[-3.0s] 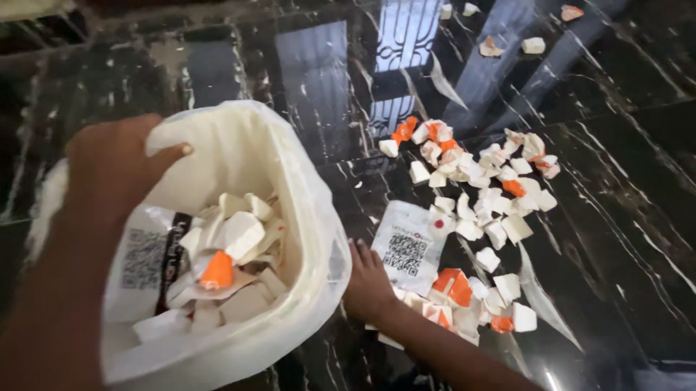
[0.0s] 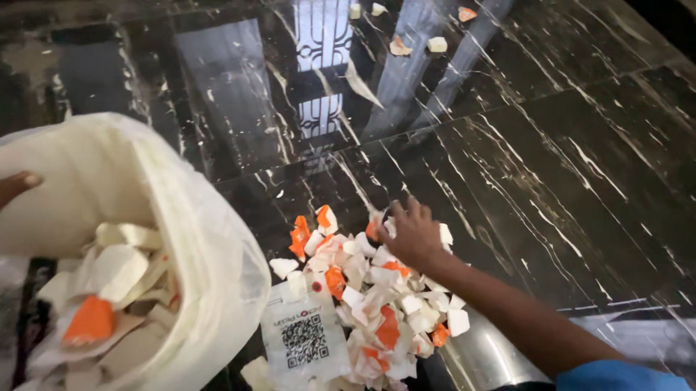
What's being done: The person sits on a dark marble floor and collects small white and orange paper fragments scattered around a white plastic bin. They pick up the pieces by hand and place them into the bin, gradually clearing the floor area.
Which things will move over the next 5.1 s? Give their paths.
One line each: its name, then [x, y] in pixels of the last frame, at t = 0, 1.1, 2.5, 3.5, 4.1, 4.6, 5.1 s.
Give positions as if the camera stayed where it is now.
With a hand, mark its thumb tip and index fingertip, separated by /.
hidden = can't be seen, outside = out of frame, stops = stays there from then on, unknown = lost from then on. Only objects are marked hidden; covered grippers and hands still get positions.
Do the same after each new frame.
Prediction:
white plastic bin with liner: [109, 266] [102, 268] [74, 261] [118, 275] [93, 281] [93, 278] [121, 257]
plastic packet with QR code: [304, 335] [297, 327] [69, 389] [152, 239] [76, 323] stops
pile of white and orange paper scraps: [372, 293] [371, 315] stops
white paper scrap: [257, 374] [257, 374] [257, 374] [257, 374] [257, 374] [251, 361] [304, 338]
left hand: [84, 195]/[47, 164] outside outside [5, 198]/outside outside outside [21, 181]/outside
right hand: [378, 233]/[396, 204] [322, 316]/[323, 290] outside [108, 325]/[106, 280] [251, 336]/[252, 323] [252, 382]/[246, 349] [312, 338]/[313, 323]

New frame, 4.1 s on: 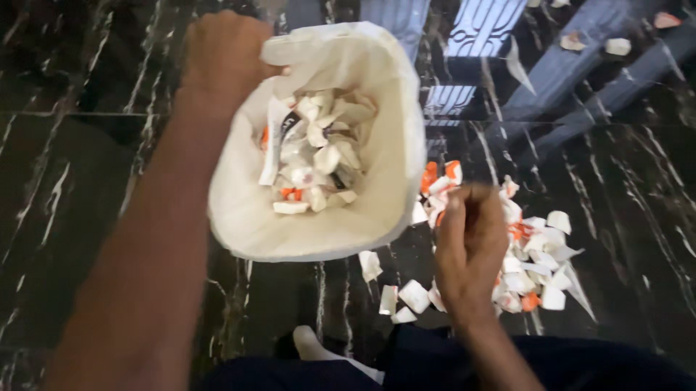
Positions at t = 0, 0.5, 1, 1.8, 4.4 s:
white plastic bin with liner: [315, 147] [312, 147] [331, 138] [322, 138] hidden
white paper scrap: [370, 265] [368, 263] [442, 242] hidden hidden
left hand: [292, 66]/[264, 47] [285, 72]/[258, 52] [303, 64]/[281, 38] [295, 65]/[282, 30] unknown
right hand: [433, 206]/[433, 200] [363, 280]/[366, 253] [449, 244]/[452, 234] [388, 303]/[397, 279] [417, 293]/[421, 269]

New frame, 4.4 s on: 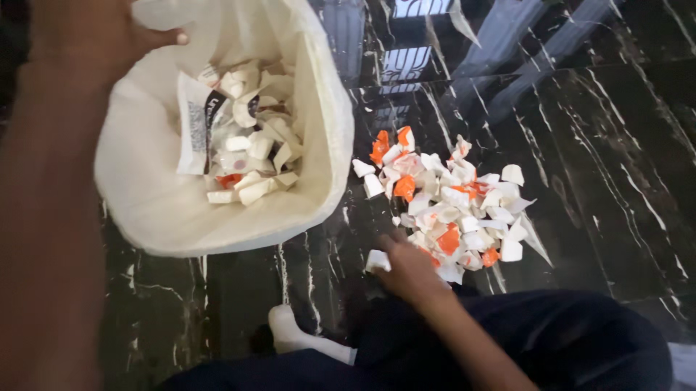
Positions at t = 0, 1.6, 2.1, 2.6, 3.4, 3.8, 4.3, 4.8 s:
square white paper scrap: [377, 262] [262, 155] stops
white paper scrap with orange underside: hidden hidden [410, 235] [302, 128] [249, 190] stops
right hand: [378, 267]/[380, 243] [406, 265]/[404, 242] [409, 238]/[415, 225] [353, 182]/[368, 143] [392, 261]/[390, 249] [401, 250]/[401, 222] [403, 248]/[402, 233] [400, 248]/[401, 249]

